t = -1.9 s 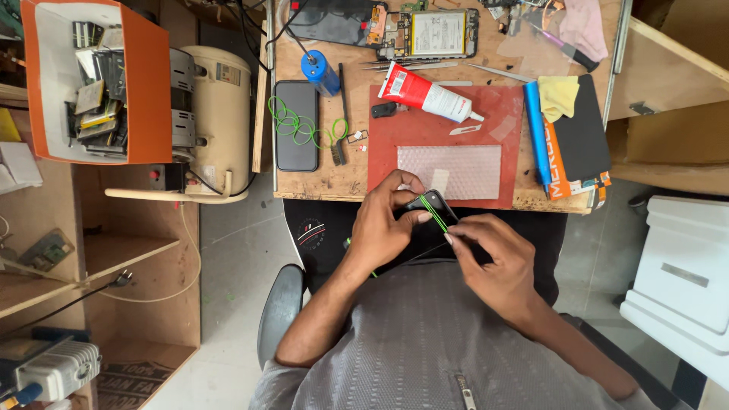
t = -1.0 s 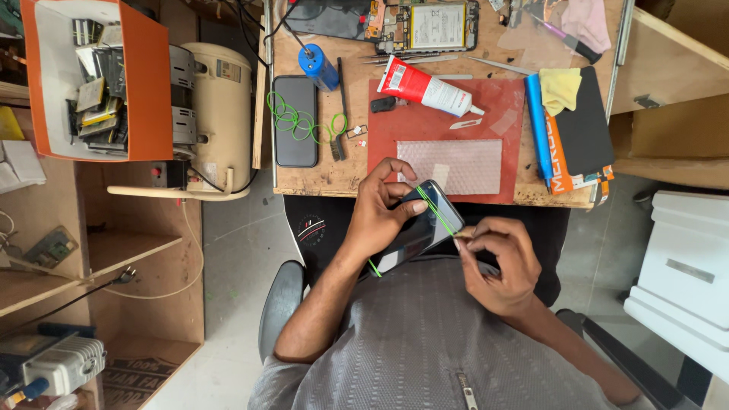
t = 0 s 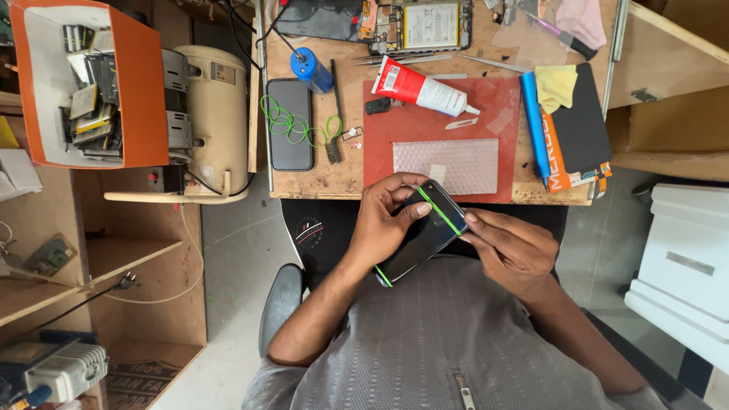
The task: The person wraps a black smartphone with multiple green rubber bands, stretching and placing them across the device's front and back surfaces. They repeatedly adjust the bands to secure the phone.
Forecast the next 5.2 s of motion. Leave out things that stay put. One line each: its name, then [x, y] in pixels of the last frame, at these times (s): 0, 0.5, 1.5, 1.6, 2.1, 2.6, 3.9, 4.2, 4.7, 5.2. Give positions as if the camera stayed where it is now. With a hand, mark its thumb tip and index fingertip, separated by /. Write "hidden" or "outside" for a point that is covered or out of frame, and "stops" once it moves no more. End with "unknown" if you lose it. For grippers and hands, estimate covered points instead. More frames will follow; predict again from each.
green rubber band: [440, 212] [437, 206] [421, 194] [424, 197] [426, 199] [423, 204] [408, 184] [410, 184] [414, 186] [425, 205]
left hand: [429, 206]/[431, 184] [425, 202]/[425, 178] [382, 213]/[415, 183] [383, 211]/[417, 186] [379, 212]/[417, 192] [378, 217]/[424, 159] [360, 205]/[438, 183] [369, 209]/[397, 179] [374, 204]/[444, 199] [402, 216]/[429, 197]
right hand: [463, 227]/[470, 211] [465, 221]/[471, 200] [449, 271]/[446, 249] [447, 273]/[449, 256] [447, 277]/[444, 257] [446, 279]/[442, 256] [466, 238]/[447, 242] [459, 235]/[452, 250] [459, 216]/[473, 200] [439, 201]/[448, 194]

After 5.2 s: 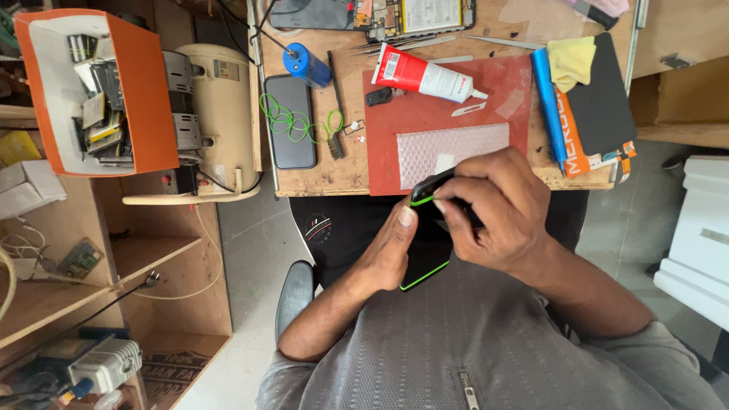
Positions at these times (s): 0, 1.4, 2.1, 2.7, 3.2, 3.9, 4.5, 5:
black smartphone: [428, 233] [399, 221] [409, 243] [412, 273] [413, 281] [416, 283] [426, 273] [431, 270]
green rubber band: [424, 200] [406, 182] [424, 206] [410, 239] [410, 250] [419, 255] [445, 254] [445, 254]
left hand: [403, 212]/[433, 189] [402, 211]/[428, 164] [417, 250]/[450, 192] [413, 273]/[455, 264] [412, 284]/[457, 269] [416, 291]/[460, 272] [425, 293]/[461, 246] [427, 292]/[477, 255]
right hand: [439, 195]/[448, 188] [474, 181]/[477, 175] [455, 214]/[456, 201] [433, 262]/[427, 218] [437, 279]/[430, 229] [445, 288]/[450, 237] [441, 268]/[445, 224] [484, 199]/[467, 208]

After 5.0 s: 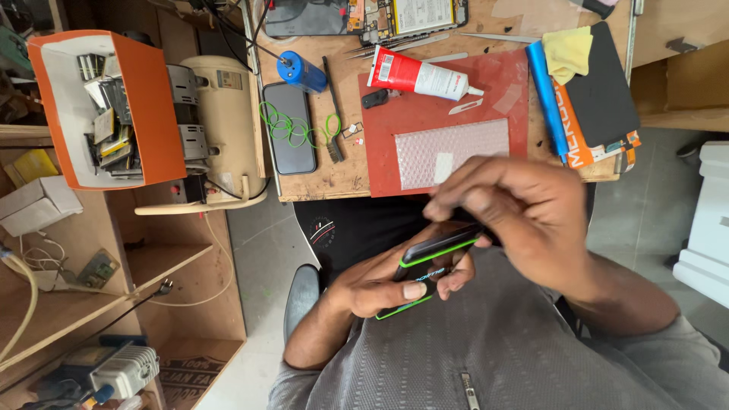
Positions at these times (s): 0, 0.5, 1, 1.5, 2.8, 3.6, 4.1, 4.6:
black smartphone: [424, 271] [426, 286] [422, 293] [420, 297] [418, 286] [420, 247] [424, 228] [413, 226]
green rubber band: [437, 254] [436, 263] [433, 269] [437, 272] [434, 257] [432, 204] [435, 181] [418, 179]
left hand: [418, 294]/[473, 255] [402, 300]/[488, 265] [399, 296]/[484, 289] [399, 296]/[478, 300] [394, 288]/[466, 278] [376, 212]/[472, 211] [370, 194]/[452, 193] [356, 186]/[450, 186]
right hand: [471, 198]/[457, 207] [493, 191]/[506, 189] [511, 274]/[478, 244] [507, 286]/[510, 270] [478, 356]/[425, 248] [477, 209]/[496, 186] [413, 281]/[388, 259] [406, 268]/[387, 256]

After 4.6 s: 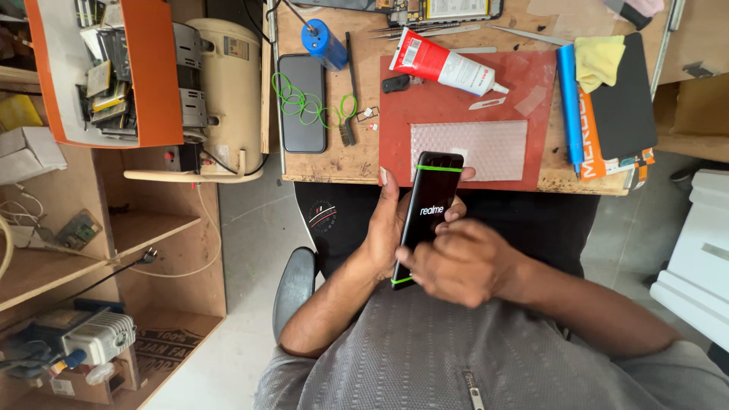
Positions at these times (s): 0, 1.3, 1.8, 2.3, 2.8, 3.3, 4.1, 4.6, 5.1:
black smartphone: [428, 216] [352, 236] [331, 197] [360, 198] [381, 212] [328, 178] [349, 195] [415, 238] [391, 218]
green rubber band: [440, 169] [341, 197] [315, 167] [348, 152] [407, 198] [323, 130] [345, 161] [434, 223] [398, 198]
green rubber band: hidden hidden [341, 102] [416, 162] [519, 126] [443, 203] [475, 185] [418, 237] [469, 223]
left hand: [375, 169]/[469, 179] [353, 225]/[359, 214] [332, 190]/[329, 175] [348, 187]/[355, 176] [378, 224]/[376, 200] [325, 176]/[329, 159] [348, 194]/[351, 166] [418, 248]/[439, 208] [389, 229]/[416, 194]
right hand: [417, 258]/[401, 245] [315, 97]/[311, 83] [353, 98]/[354, 92] [491, 141]/[456, 147] outside/[704, 162] [561, 303]/[584, 259] outside/[722, 220] [519, 204]/[446, 161] [653, 213]/[605, 215]

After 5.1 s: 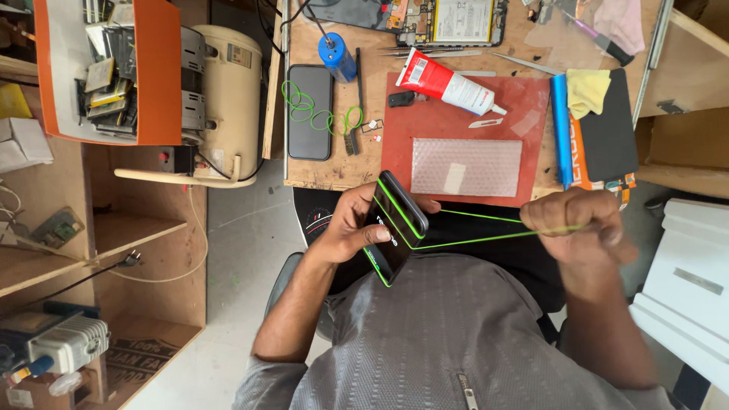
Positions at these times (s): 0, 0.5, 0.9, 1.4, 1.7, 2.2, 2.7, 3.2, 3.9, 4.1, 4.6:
black smartphone: [393, 228] [437, 252] [419, 211] [414, 214] [413, 210] [419, 215] [430, 217] [422, 215] [431, 222] [451, 232] [442, 213]
green rubber band: [400, 210] [451, 248] [437, 194] [429, 185] [423, 184] [425, 203] [434, 205] [424, 196] [430, 217] [457, 226] [460, 211]
green rubber band: [461, 237] [437, 250] [420, 213] [447, 214] [440, 208] [445, 216] [449, 220] [443, 217] [456, 230] [445, 237] [479, 219]
left hand: [391, 238]/[416, 207] [435, 262]/[438, 228] [408, 219]/[399, 198] [417, 216]/[416, 198] [413, 212]/[411, 189] [416, 219]/[409, 201] [428, 222]/[422, 205] [420, 216]/[417, 199] [429, 232]/[432, 195] [448, 238]/[454, 213] [428, 220]/[429, 200]
right hand: [626, 235]/[584, 236] [560, 212]/[452, 180] [445, 282]/[435, 240] [490, 227]/[517, 235] [482, 214]/[493, 209] [491, 199]/[494, 184] [452, 242]/[473, 209] [458, 245]/[497, 233] [577, 202]/[485, 187] [596, 210]/[481, 186] [493, 260]/[463, 195]

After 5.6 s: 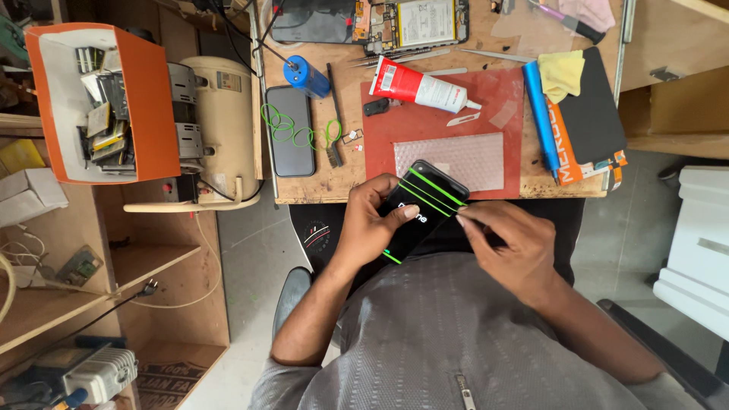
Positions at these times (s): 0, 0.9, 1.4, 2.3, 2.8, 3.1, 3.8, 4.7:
black smartphone: [419, 212] [431, 220] [434, 198] [439, 200] [441, 207] [441, 210] [449, 218] [412, 197]
green rubber band: [436, 187] [441, 188] [435, 162] [441, 162] [446, 166] [447, 169] [455, 179] [376, 178]
green rubber band: [431, 197] [436, 203] [436, 180] [441, 180] [445, 185] [444, 190] [451, 198] [392, 186]
left hand: [419, 210]/[411, 199] [431, 216]/[426, 203] [416, 200]/[398, 171] [421, 193]/[401, 167] [421, 198]/[404, 170] [422, 201]/[404, 172] [428, 210]/[413, 176] [382, 206]/[351, 164]
right hand: [461, 219]/[465, 209] [464, 219]/[478, 214] [436, 227]/[438, 208] [454, 213]/[457, 203] [483, 184]/[488, 176] [480, 194]/[491, 186] [500, 179]/[505, 172] [447, 217]/[450, 177]

